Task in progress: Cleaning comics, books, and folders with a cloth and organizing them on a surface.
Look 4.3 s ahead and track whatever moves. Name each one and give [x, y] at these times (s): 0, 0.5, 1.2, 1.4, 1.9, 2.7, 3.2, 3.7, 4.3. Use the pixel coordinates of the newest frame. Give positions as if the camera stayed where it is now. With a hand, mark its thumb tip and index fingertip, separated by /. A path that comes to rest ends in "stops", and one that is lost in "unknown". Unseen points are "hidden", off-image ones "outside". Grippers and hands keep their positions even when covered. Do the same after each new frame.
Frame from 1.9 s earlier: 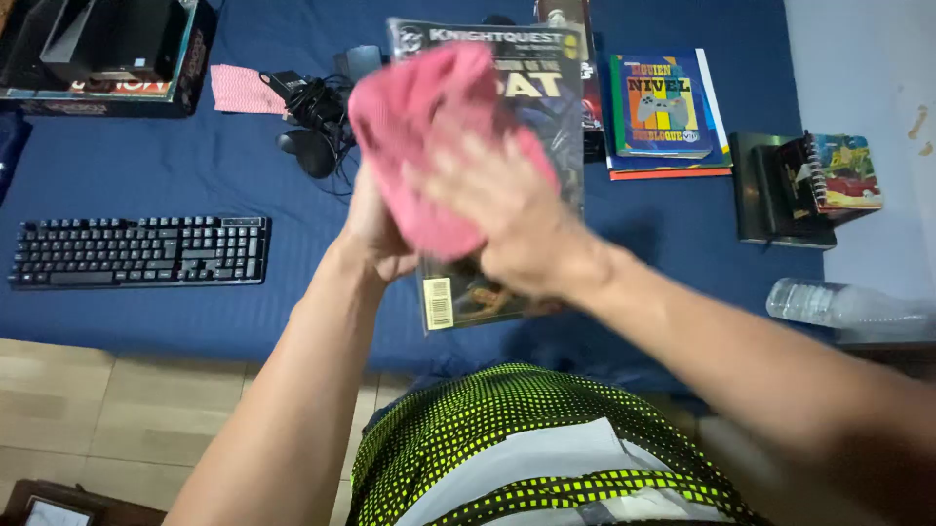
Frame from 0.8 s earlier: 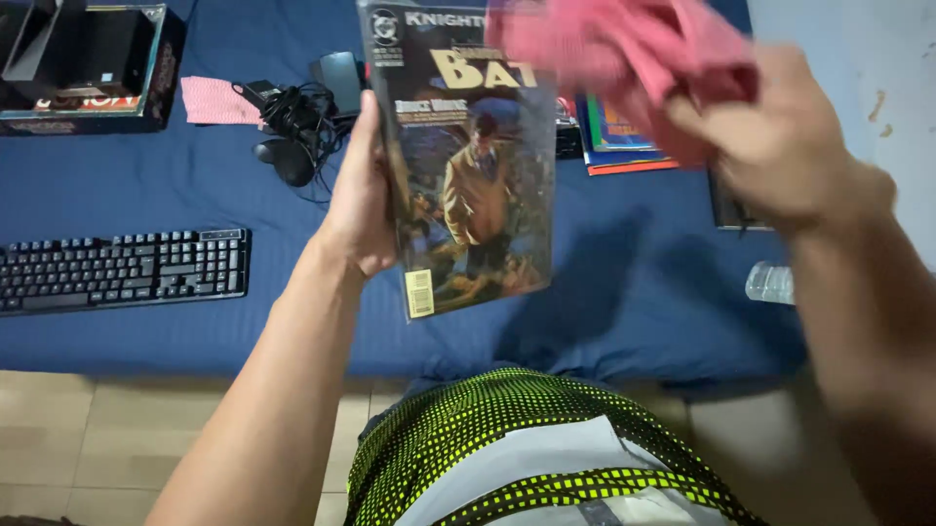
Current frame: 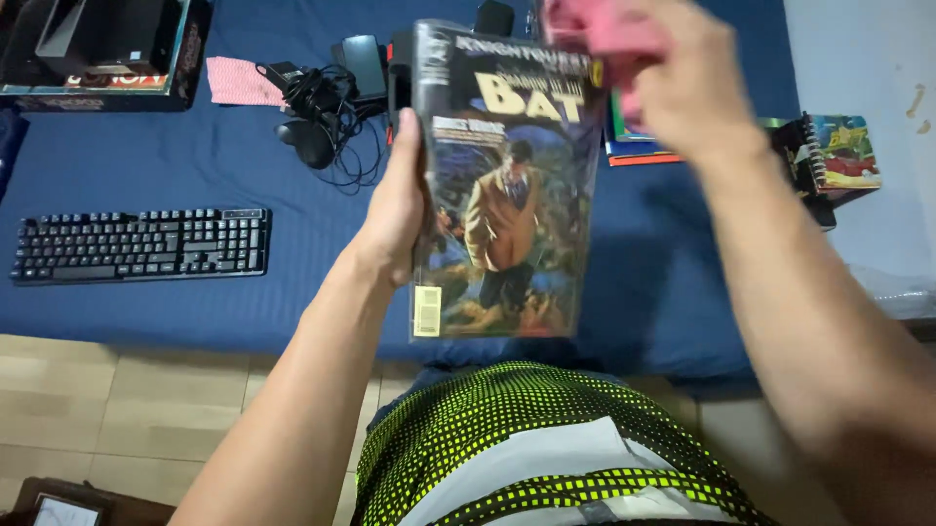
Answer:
pink cleaning cloth: [607, 41] [519, 103] [663, 195] [739, 81] [608, 17] [510, 150] [440, 266] [561, 303] [561, 303]
Batman comics in plastic sleeve: [502, 183] [485, 160] [444, 130] [457, 134] [440, 134] [372, 144] [390, 111] [501, 82] [751, 201]
left hand: [407, 114]/[488, 129] [369, 94]/[455, 93] [321, 66]/[414, 54] [327, 69]/[433, 62] [325, 68]/[446, 67] [322, 92]/[423, 95] [332, 92]/[425, 92] [419, 42]/[507, 76] [671, 206]/[637, 194]
right hand: [660, 74]/[623, 22] [582, 193]/[506, 122] [720, 188]/[714, 142] [801, 36]/[794, 11] [599, 47]/[569, 8] [479, 216]/[466, 155] [463, 321]/[414, 259] [599, 297]/[631, 259] [760, 239]/[731, 228]

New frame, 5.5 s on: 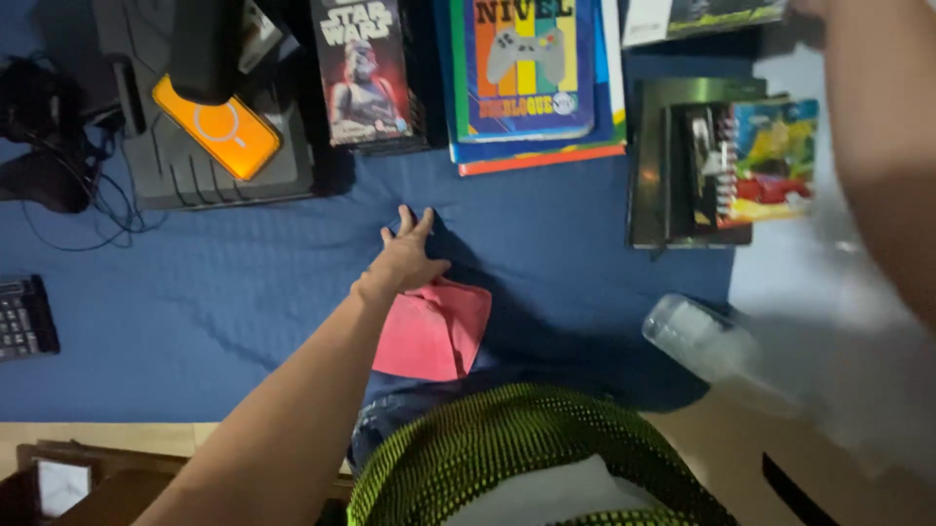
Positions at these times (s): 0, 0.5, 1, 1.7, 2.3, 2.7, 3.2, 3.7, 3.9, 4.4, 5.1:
pink cleaning cloth: [433, 330] [433, 330] [433, 330] [433, 330] [460, 338] [459, 333] [381, 438] [451, 470] [469, 357] [500, 318] [498, 331]
colorful 'Siguiente Nivel' notebook: [524, 66] [524, 66] [531, 82] [488, 365] [270, 419] [290, 334] [235, 317] stops
left hand: [447, 269]/[425, 207] [451, 279]/[434, 220] [447, 273]/[429, 224] [387, 277]/[475, 268] [223, 414]/[252, 381] [252, 344]/[239, 316] [347, 456]/[344, 359] [381, 485]/[362, 457] [419, 423]/[411, 405] [458, 320]/[455, 280] [462, 326]/[474, 318]

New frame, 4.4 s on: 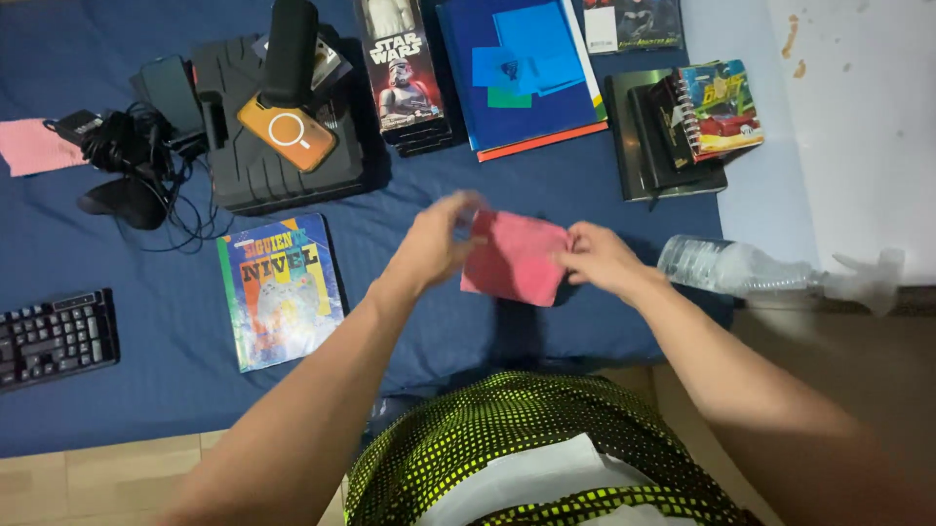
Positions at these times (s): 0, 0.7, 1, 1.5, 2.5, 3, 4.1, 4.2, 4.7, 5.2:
pink cleaning cloth: [515, 257] [515, 275] [511, 272] [500, 294] [367, 301] [307, 260] [352, 161] [319, 115] [310, 203] [362, 375]
colorful 'Siguiente Nivel' notebook: [281, 292] [281, 292] [281, 292] [313, 291] [330, 336] [351, 336] [354, 318] [362, 306] [341, 298] [284, 267]
left hand: [482, 249]/[476, 217] [485, 257]/[493, 256] [463, 263]/[463, 260] [308, 319]/[255, 315] [178, 272]/[325, 249] [163, 289]/[293, 230] [233, 284]/[313, 237] [237, 271]/[308, 227] [205, 268]/[296, 215] [164, 246]/[224, 196]
right hand: [552, 264]/[560, 250] [540, 284]/[526, 266] [505, 264]/[494, 250] [478, 305]/[476, 280] [342, 404]/[292, 356] [321, 352]/[246, 312] [372, 242]/[296, 193] [329, 208]/[262, 145] [328, 287]/[258, 248] [390, 425]/[324, 422]

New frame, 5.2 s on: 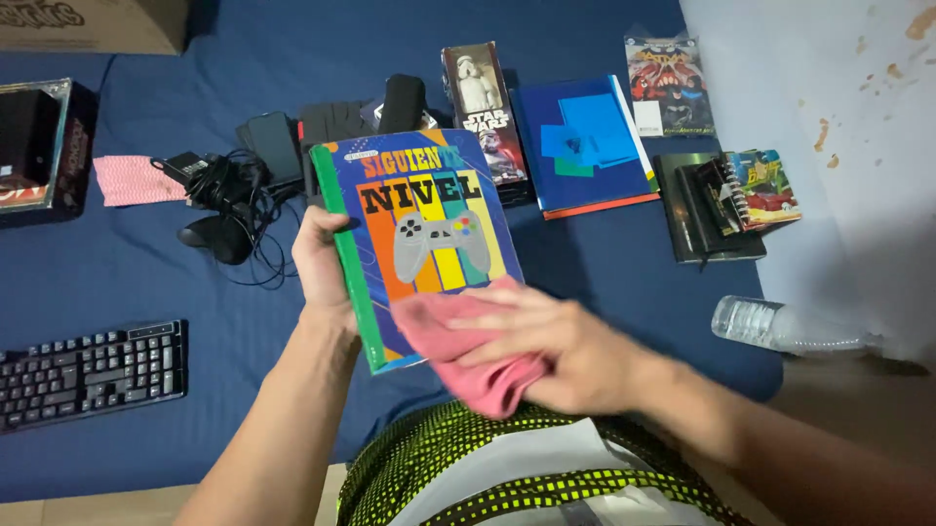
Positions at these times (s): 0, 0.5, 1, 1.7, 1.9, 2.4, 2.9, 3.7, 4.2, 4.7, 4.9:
pink cleaning cloth: [471, 348] [577, 258] [642, 235] [453, 314] [491, 227] [436, 255] [523, 230] [568, 302] stops
colorful 'Siguiente Nivel' notebook: [421, 245] [526, 275] [517, 262] [497, 256] [515, 259] [500, 295] [497, 274] [592, 226] [749, 148] [697, 148] [681, 148]
left hand: [343, 211]/[390, 183] [544, 273]/[526, 188] [448, 237]/[488, 234] [401, 201]/[469, 199] [429, 218]/[487, 226] [408, 250]/[489, 252] [457, 259]/[488, 248] [565, 237]/[555, 211] [627, 231]/[621, 230] [547, 322]/[525, 309] [555, 319]/[520, 302]
right hand: [514, 373]/[469, 354] [547, 212]/[526, 199] [634, 201]/[597, 190] [473, 373]/[437, 339] [521, 279]/[490, 260] [466, 281]/[453, 255] [527, 289]/[523, 261] [585, 344]/[593, 268] [725, 155]/[714, 148] unknown

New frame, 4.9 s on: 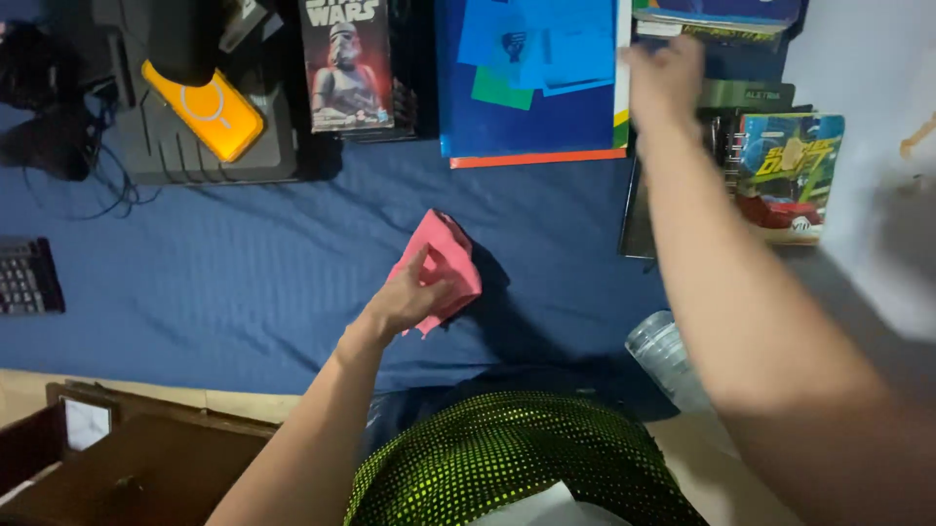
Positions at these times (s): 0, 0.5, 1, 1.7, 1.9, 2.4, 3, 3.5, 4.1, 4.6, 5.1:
pink cleaning cloth: [437, 270] [437, 270] [437, 270] [437, 270] [437, 270] [437, 270] [457, 274] [412, 346] outside outside outside
translucent blue folder: [529, 66] [524, 74] [593, 187] [574, 295] [361, 320] [289, 313] [288, 304] [254, 348] [230, 479] outside outside
black folder with white edge: [623, 73] [516, 89] [480, 188] outside stops
left hand: [456, 287]/[429, 250] [432, 294]/[426, 270] [417, 309]/[422, 293] [378, 330]/[411, 297] [235, 352]/[344, 315] [270, 342]/[276, 326] [253, 340]/[255, 335] [233, 368]/[254, 338] [207, 439]/[235, 402] outside/[152, 425] [87, 525]/[118, 401]
right hand: [629, 48]/[671, 36] [571, 99]/[609, 80] [625, 231]/[642, 219] [618, 278]/[626, 250] [497, 294]/[499, 264] [419, 340]/[429, 328] [476, 260]/[499, 261] [451, 312]/[454, 283] [185, 504]/[122, 489] [60, 491]/outside [159, 496]/[117, 467]

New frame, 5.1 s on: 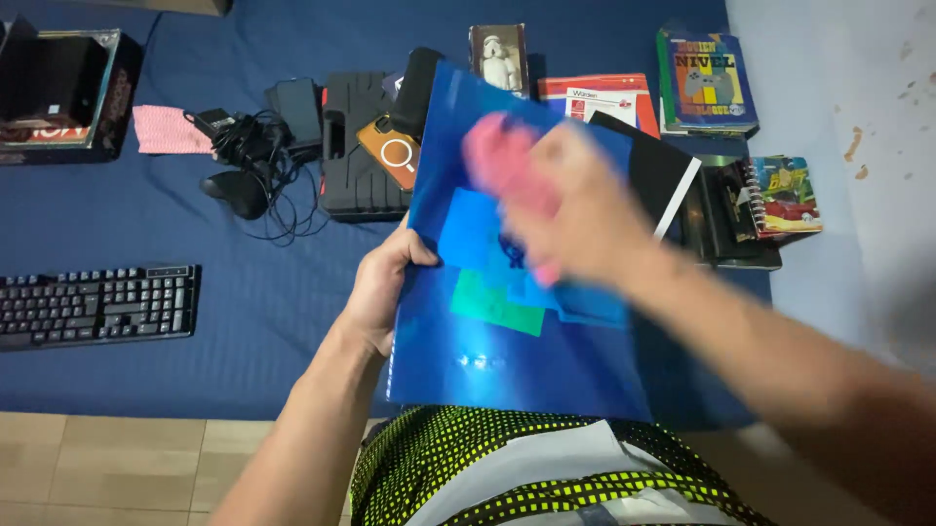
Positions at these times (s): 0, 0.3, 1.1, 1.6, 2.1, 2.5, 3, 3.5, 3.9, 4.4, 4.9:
pink cleaning cloth: [512, 183] [490, 221] [627, 258] [590, 333] [590, 333] [590, 333] [590, 333] [560, 253] [440, 206] [425, 255] [448, 296]
translucent blue folder: [519, 248] [524, 220] [481, 221] [575, 183] [498, 216] [490, 213] [454, 253] [445, 277] [470, 287] [468, 282] [460, 292]
left hand: [431, 256]/[457, 194] [429, 240]/[457, 204] [393, 229]/[425, 216] [464, 210]/[451, 185] [435, 187]/[463, 191] [393, 176]/[431, 188] [396, 231]/[405, 236] [389, 274]/[385, 267] [409, 276]/[408, 276] [408, 278]/[409, 276] [399, 277]/[400, 276]
right hand: [518, 217]/[522, 176] [529, 265]/[515, 240] [634, 247]/[628, 235] [616, 174]/[632, 141] [579, 216]/[594, 193] [563, 244]/[551, 237] [519, 294]/[532, 276] [571, 284]/[579, 263] [454, 280]/[440, 253] [455, 314]/[434, 296] [480, 363]/[447, 341]

